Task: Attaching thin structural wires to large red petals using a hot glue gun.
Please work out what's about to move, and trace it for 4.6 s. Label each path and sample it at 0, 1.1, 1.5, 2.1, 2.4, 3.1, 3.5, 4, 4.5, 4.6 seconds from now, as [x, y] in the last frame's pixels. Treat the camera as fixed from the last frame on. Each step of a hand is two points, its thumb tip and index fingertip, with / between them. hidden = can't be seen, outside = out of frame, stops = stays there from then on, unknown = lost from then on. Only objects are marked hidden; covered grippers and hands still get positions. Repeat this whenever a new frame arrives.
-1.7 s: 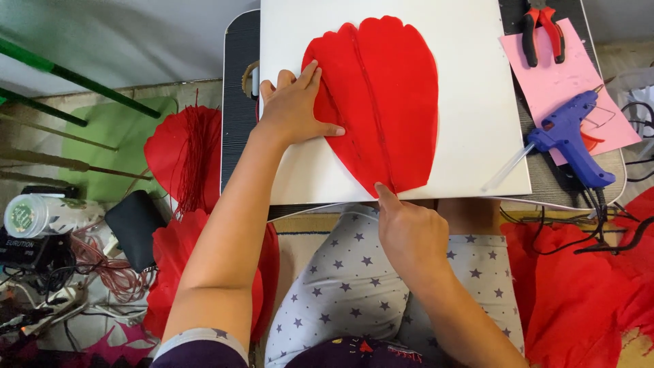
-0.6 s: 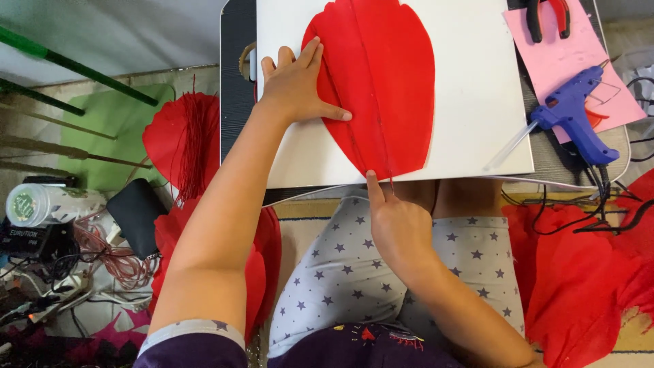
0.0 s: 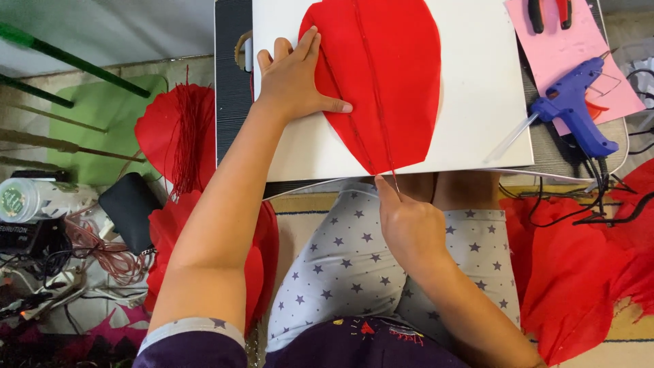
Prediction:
thin red rib wire: [345, 106] [343, 102] [340, 99] [340, 96] [335, 83] [337, 88] [337, 88] [339, 97] [341, 102] [342, 103]
left hand: [348, 114]/[314, 35] [347, 114]/[316, 35] [348, 115]/[315, 34] [350, 112]/[314, 33] [348, 100]/[313, 34] [342, 97]/[311, 39] [342, 102]/[320, 35] [348, 115]/[319, 48] [347, 125]/[319, 46] [346, 124]/[317, 46]
right hand: [385, 197]/[384, 179] [381, 166]/[383, 155] [357, 132]/[356, 127] [358, 128]/[351, 117] [355, 129]/[357, 119] [357, 127]/[357, 122] [357, 126]/[356, 124] [357, 127]/[356, 122] [365, 140]/[361, 148] [376, 144]/[372, 136]

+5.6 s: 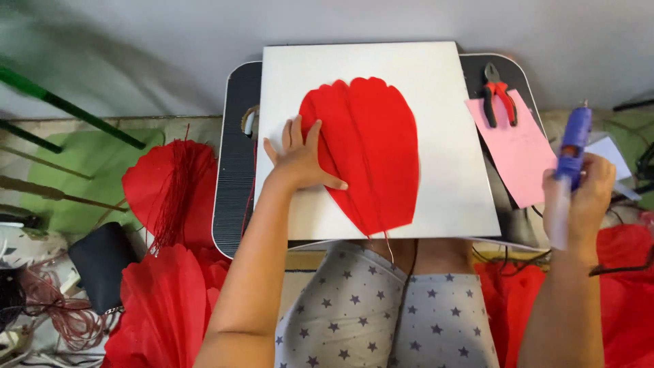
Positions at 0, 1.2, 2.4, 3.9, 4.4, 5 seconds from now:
blue hot glue gun: [573, 148] [348, 100] [337, 87] [344, 95] [368, 114] [363, 119]
right hand: [553, 174]/[572, 162] [347, 109]/[353, 125] [336, 100]/[342, 116] [345, 111]/[351, 126] [365, 124]/[372, 137] [360, 129]/[366, 148]

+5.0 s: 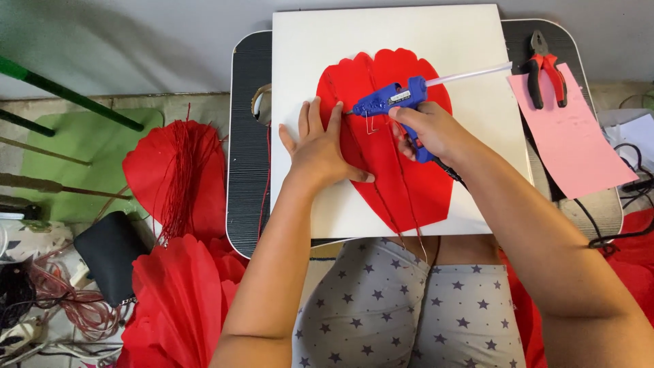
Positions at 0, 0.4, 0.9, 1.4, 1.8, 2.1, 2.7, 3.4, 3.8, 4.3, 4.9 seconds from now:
blue hot glue gun: [396, 100] [408, 114] [403, 101] [427, 141] [431, 145] [418, 119] [451, 166] [449, 149] [455, 183] [453, 183] [468, 208]
right hand: [392, 112]/[397, 134] [405, 126]/[409, 149] [396, 112]/[400, 135] [421, 156]/[426, 176] [424, 164]/[431, 182] [408, 137]/[415, 155] [443, 179]/[442, 199] [440, 164]/[436, 182] [448, 198]/[445, 213] [445, 195]/[449, 218] [461, 224]/[466, 246]

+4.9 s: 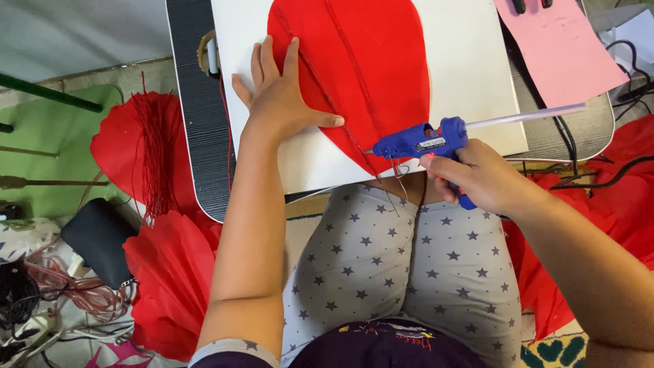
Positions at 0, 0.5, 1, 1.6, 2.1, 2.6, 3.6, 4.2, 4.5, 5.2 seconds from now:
blue hot glue gun: [425, 141] [431, 159] [416, 203] [554, 68] [543, 76] stops
thin red rib wire: [335, 110] [336, 110] [337, 111] [330, 105] [332, 107] [333, 105] [333, 103] [333, 104] [329, 100] [326, 93]
left hand: [340, 127]/[295, 44] [340, 125]/[294, 44] [340, 127]/[296, 47] [344, 124]/[296, 47] [340, 125]/[293, 49] [341, 125]/[296, 48] [345, 119]/[308, 68] [341, 119]/[310, 69] [340, 117]/[309, 67] [334, 111]/[302, 60]
right hand: [427, 161]/[436, 183] [436, 179]/[457, 209] [421, 217]/[433, 191] [547, 90]/[587, 69] [387, 191]/[393, 182] [390, 187]/[393, 183] [388, 183]/[386, 175] [389, 182]/[386, 173] [389, 186]/[391, 178] [290, 30]/[283, 18]

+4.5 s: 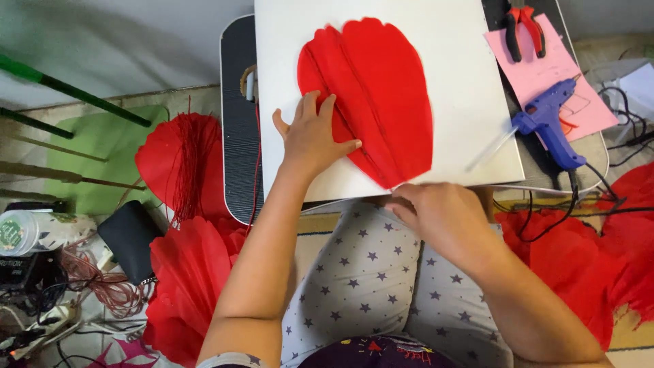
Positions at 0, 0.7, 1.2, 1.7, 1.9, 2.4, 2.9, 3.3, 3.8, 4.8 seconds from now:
thin red rib wire: [347, 127] [337, 116] [336, 118] [339, 119] [338, 116] [342, 115] [345, 116] [351, 120] [353, 122] [359, 130]
right hand: [397, 205]/[399, 199] [318, 66]/[312, 56] [317, 63]/[307, 50] [321, 62]/[305, 47] [328, 50]/[314, 56] [325, 71]/[323, 67] [355, 85]/[345, 92] [360, 104]/[358, 111] [368, 124]/[364, 126] [386, 163]/[380, 164]

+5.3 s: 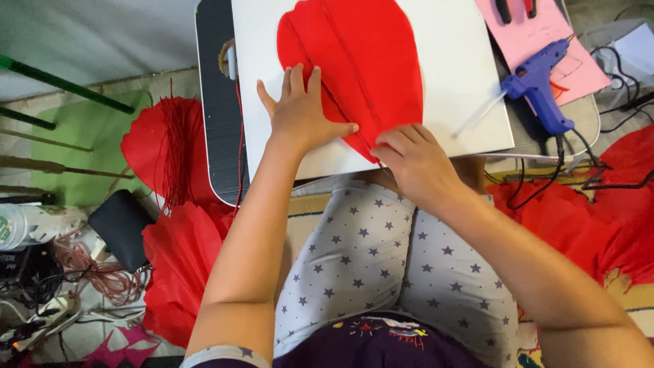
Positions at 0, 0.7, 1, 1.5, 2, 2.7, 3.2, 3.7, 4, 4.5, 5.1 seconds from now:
large red petal with wire ribs: [356, 70] [367, 66] [367, 60] [367, 59] [372, 54] [352, 50] [331, 59] stops
thin red rib wire: [338, 106] [349, 78] stops
thin red wire: [241, 143] [241, 143] [241, 143] [241, 143] [241, 143] [241, 143] [241, 143] [241, 143] [237, 144] [335, 146] [422, 97]
left hand: [355, 129]/[315, 73] [312, 57]/[302, 28] [313, 53]/[300, 19] [275, 46]/[288, 17] [273, 30]/[279, 12] [367, 96]/[358, 39] [212, 96]/[190, 44] [168, 180]/[167, 178] [241, 202]/[244, 213] [321, 194]/[315, 200] [370, 213]/[388, 197]
right hand: [385, 165]/[375, 152] [393, 129]/[385, 112] [388, 135]/[381, 117] [381, 139]/[377, 121] [414, 135]/[417, 111] [447, 128]/[453, 105] [451, 134]/[458, 115] [408, 131]/[403, 120] [409, 133]/[402, 124] [364, 140]/[356, 117] [404, 129]/[395, 140]

